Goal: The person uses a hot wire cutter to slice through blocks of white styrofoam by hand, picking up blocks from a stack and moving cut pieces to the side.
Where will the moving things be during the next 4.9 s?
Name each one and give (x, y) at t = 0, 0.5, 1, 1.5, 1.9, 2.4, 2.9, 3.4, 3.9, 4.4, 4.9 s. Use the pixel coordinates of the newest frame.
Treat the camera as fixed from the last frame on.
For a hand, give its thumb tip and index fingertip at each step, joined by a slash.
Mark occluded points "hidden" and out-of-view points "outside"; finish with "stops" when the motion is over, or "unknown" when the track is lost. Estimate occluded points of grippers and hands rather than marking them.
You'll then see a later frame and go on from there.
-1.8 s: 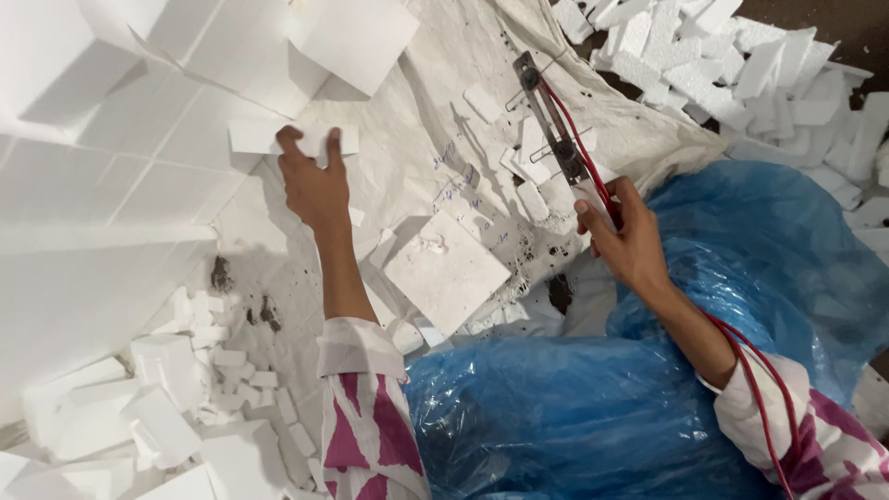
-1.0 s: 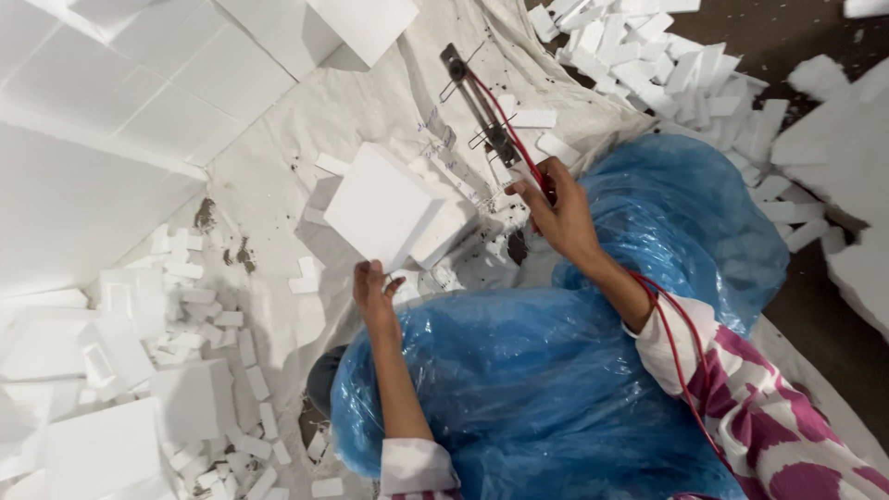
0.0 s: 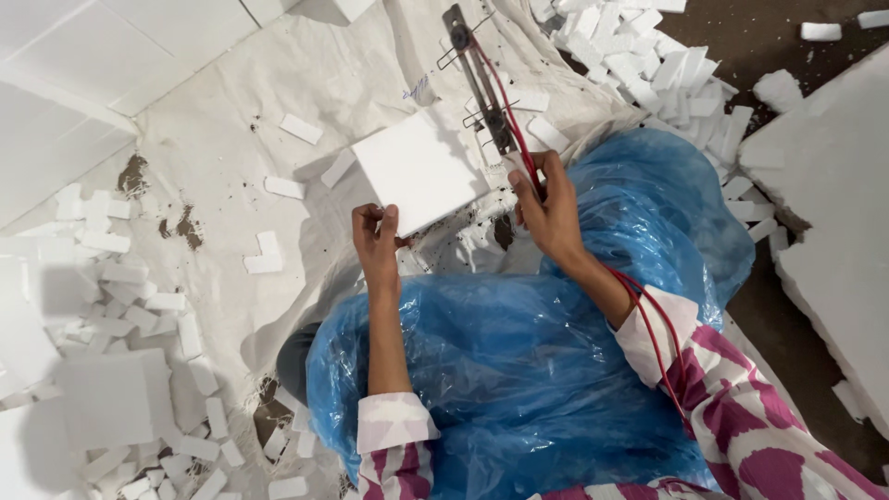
hot wire cutter with red cable: (490, 108) (451, 140) (450, 145) (449, 143) (450, 158) (436, 171) (421, 179) (421, 181) (542, 80) (502, 89) (466, 118)
square white styrofoam block: (418, 171) (399, 159) (399, 160) (398, 162) (411, 155) (416, 154) (417, 151) (419, 152) (279, 179) (376, 195) (346, 178)
left hand: (389, 208)/(384, 212) (383, 201)/(374, 209) (386, 201)/(377, 210) (389, 204)/(369, 198) (396, 198)/(371, 189) (400, 196)/(374, 187) (401, 195)/(376, 186) (402, 199)/(375, 188) (296, 234)/(313, 209) (328, 210)/(317, 196) (332, 208)/(285, 206)
right hand: (514, 172)/(524, 171) (491, 200)/(502, 189) (489, 205)/(500, 192) (486, 207)/(495, 190) (482, 219)/(492, 201) (474, 230)/(480, 211) (467, 241)/(471, 215) (468, 239)/(474, 221) (544, 148)/(555, 144) (524, 156)/(532, 155) (507, 182)/(512, 173)

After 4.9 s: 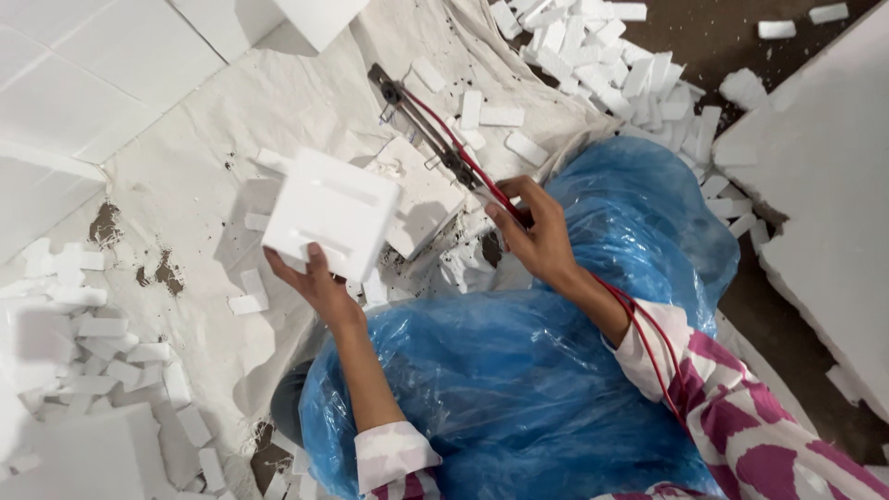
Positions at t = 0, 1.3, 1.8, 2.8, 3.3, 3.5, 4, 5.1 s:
hot wire cutter with red cable: (444, 150) (419, 199) (401, 210) (391, 234) (448, 154) (492, 113) (503, 100) (524, 98)
square white styrofoam block: (331, 215) (370, 209) (372, 202) (380, 199) (333, 249) hidden hidden hidden
square white styrofoam block: (322, 18) (322, 18) (322, 18) (322, 18) (322, 18) (322, 18) (322, 18) outside
left hand: (319, 247)/(271, 248) (349, 241)/(303, 224) (352, 238)/(302, 218) (358, 234)/(310, 218) (315, 299)/(254, 289) outside outside (300, 11)/outside
right hand: (490, 209)/(494, 199) (463, 240)/(467, 225) (447, 258)/(455, 241) (444, 273)/(448, 256) (494, 219)/(496, 205) (515, 181)/(524, 174) (517, 170)/(531, 170) (531, 156)/(546, 159)

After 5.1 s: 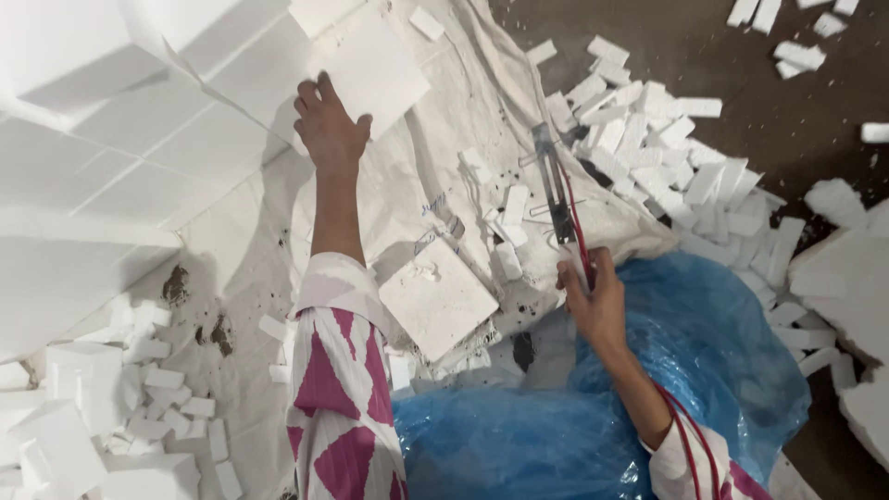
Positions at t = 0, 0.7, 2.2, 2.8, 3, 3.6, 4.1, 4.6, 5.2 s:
hot wire cutter with red cable: (558, 208) (533, 215) (472, 267) (456, 281) (453, 285) (441, 297) (556, 210) (537, 215) (515, 223)
square white styrofoam block: (372, 76) (402, 288) (416, 291) (418, 285) (420, 284) (427, 284) (417, 316) (418, 307) (409, 321)
left hand: (364, 116)/(314, 66) (379, 324)/(382, 333) (426, 312)/(386, 288) (427, 311)/(390, 287) (427, 312)/(390, 287) (427, 311)/(392, 288) (357, 319)/(376, 303) (358, 322)/(360, 304) (416, 319)/(365, 303)
right hand: (562, 263)/(577, 267) (546, 269)/(558, 270) (508, 320)/(517, 306) (491, 337)/(503, 325) (488, 342)/(500, 329) (483, 352)/(488, 336) (565, 271)/(575, 269) (552, 268)/(566, 269) (528, 282)/(544, 280)

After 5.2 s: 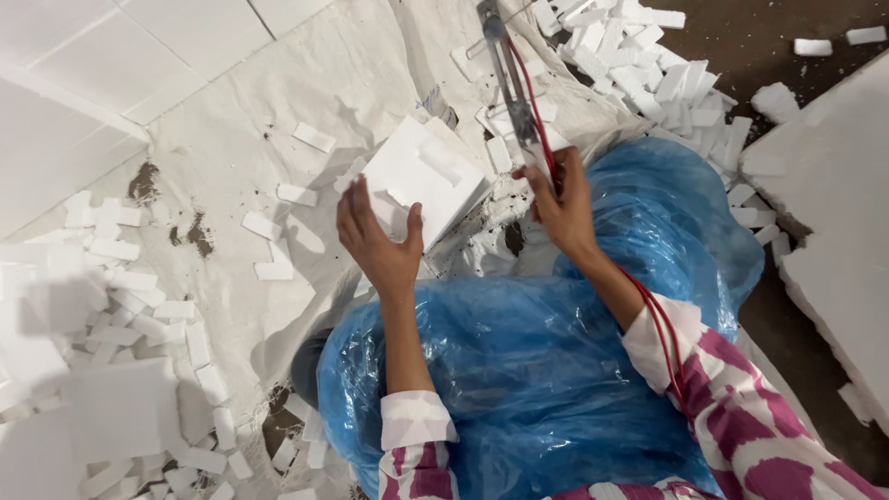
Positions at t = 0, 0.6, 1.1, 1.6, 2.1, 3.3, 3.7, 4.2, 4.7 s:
hot wire cutter with red cable: (518, 104) (498, 106) (488, 113) (495, 107) (510, 95) (464, 162) (465, 170) (442, 181) (426, 196)
left hand: (413, 205)/(361, 184) (346, 223)/(324, 216) (417, 216)/(377, 192) (344, 215)/(337, 199) (393, 207)/(354, 190) (391, 201)/(355, 183) (395, 203)/(357, 184) (398, 198)/(360, 178) (402, 198)/(363, 179)
right hand: (528, 166)/(543, 167) (480, 180)/(514, 162) (473, 186)/(508, 166) (478, 181)/(513, 164) (508, 166)/(530, 157) (506, 220)/(512, 202) (499, 225)/(507, 209) (480, 238)/(491, 225) (471, 253)/(475, 236)

